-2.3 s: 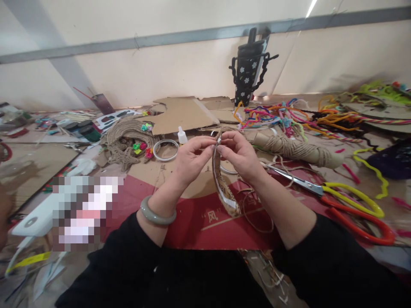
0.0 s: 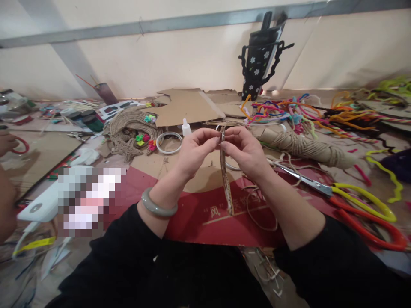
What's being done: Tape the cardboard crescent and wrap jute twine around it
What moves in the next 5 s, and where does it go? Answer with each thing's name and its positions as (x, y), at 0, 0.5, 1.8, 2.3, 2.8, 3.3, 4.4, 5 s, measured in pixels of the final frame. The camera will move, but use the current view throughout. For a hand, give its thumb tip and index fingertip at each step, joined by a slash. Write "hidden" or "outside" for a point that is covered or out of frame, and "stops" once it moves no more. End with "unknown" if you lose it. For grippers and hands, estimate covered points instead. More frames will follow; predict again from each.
cardboard crescent with white tape and jute twine: (224, 171) (231, 171) (236, 171) (236, 172) (231, 173) (229, 173) (234, 172) (231, 171)

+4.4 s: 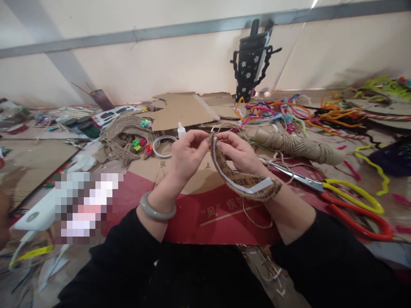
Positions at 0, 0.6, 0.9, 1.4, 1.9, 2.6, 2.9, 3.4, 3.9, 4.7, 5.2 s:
left hand: (210, 140)/(209, 139) (211, 144)/(211, 145) (210, 144)/(211, 145) (209, 144)/(211, 146) (209, 144)/(211, 144) (208, 147)/(210, 147) (208, 147)/(210, 147) (209, 145)/(211, 146) (212, 144)/(219, 139) (212, 146)/(211, 148) (214, 142)/(209, 145)

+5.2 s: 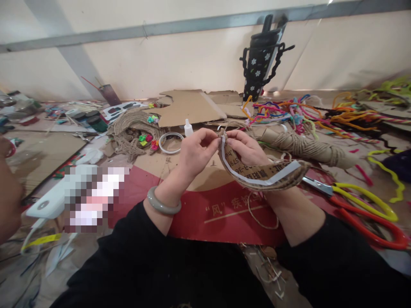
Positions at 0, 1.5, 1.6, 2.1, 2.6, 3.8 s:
cardboard crescent with white tape and jute twine: (240, 169) (239, 170) (239, 170) (234, 172) stops
left hand: (222, 139)/(217, 142) (223, 141)/(216, 143) (224, 141)/(216, 142) (226, 142)/(218, 145) (224, 147)/(220, 148) (225, 149)/(220, 151)
right hand: (224, 140)/(223, 139) (223, 142)/(222, 139) (223, 143)/(221, 139) (221, 144)/(220, 142) (224, 148)/(227, 150) (224, 148)/(227, 150)

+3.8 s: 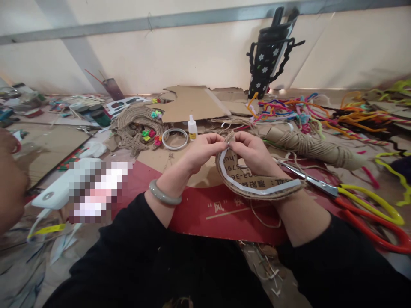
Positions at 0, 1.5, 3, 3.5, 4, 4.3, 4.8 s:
cardboard crescent with white tape and jute twine: (236, 172) (235, 170) (218, 155) (217, 151) (215, 152) stops
left hand: (229, 146)/(224, 148) (228, 144)/(224, 147) (225, 133)/(223, 139) (221, 129)/(222, 135) (226, 130)/(223, 135) stops
right hand: (229, 145)/(231, 147) (226, 141)/(231, 146) (231, 139)/(231, 123) (231, 138)/(231, 122) (226, 144)/(224, 127) (226, 145)/(222, 128) (221, 150)/(217, 133)

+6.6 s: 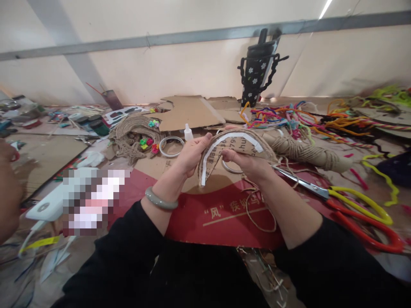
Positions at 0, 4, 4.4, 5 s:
cardboard crescent with white tape and jute twine: (223, 145) (242, 137) (237, 139) (227, 144)
right hand: (219, 148)/(220, 133) (221, 140)/(224, 131) (223, 141)/(224, 136) (218, 149)/(218, 142)

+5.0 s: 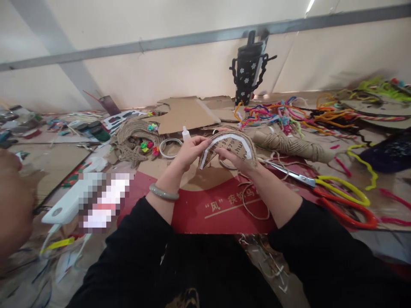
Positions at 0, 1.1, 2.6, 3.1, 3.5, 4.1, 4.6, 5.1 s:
cardboard crescent with white tape and jute twine: (222, 143) (216, 145) (220, 156) (221, 157) (221, 157) (219, 160) (219, 162) (220, 165)
left hand: (213, 139)/(211, 144) (216, 141)/(209, 147) (216, 152)/(215, 153) (217, 155)/(218, 155) (217, 151)/(215, 153) (216, 150)/(212, 152) (214, 149)/(211, 151) (217, 151)/(209, 154)
right hand: (214, 149)/(214, 142) (215, 150)/(220, 156) (221, 146)/(225, 153) (221, 148)/(221, 152) stops

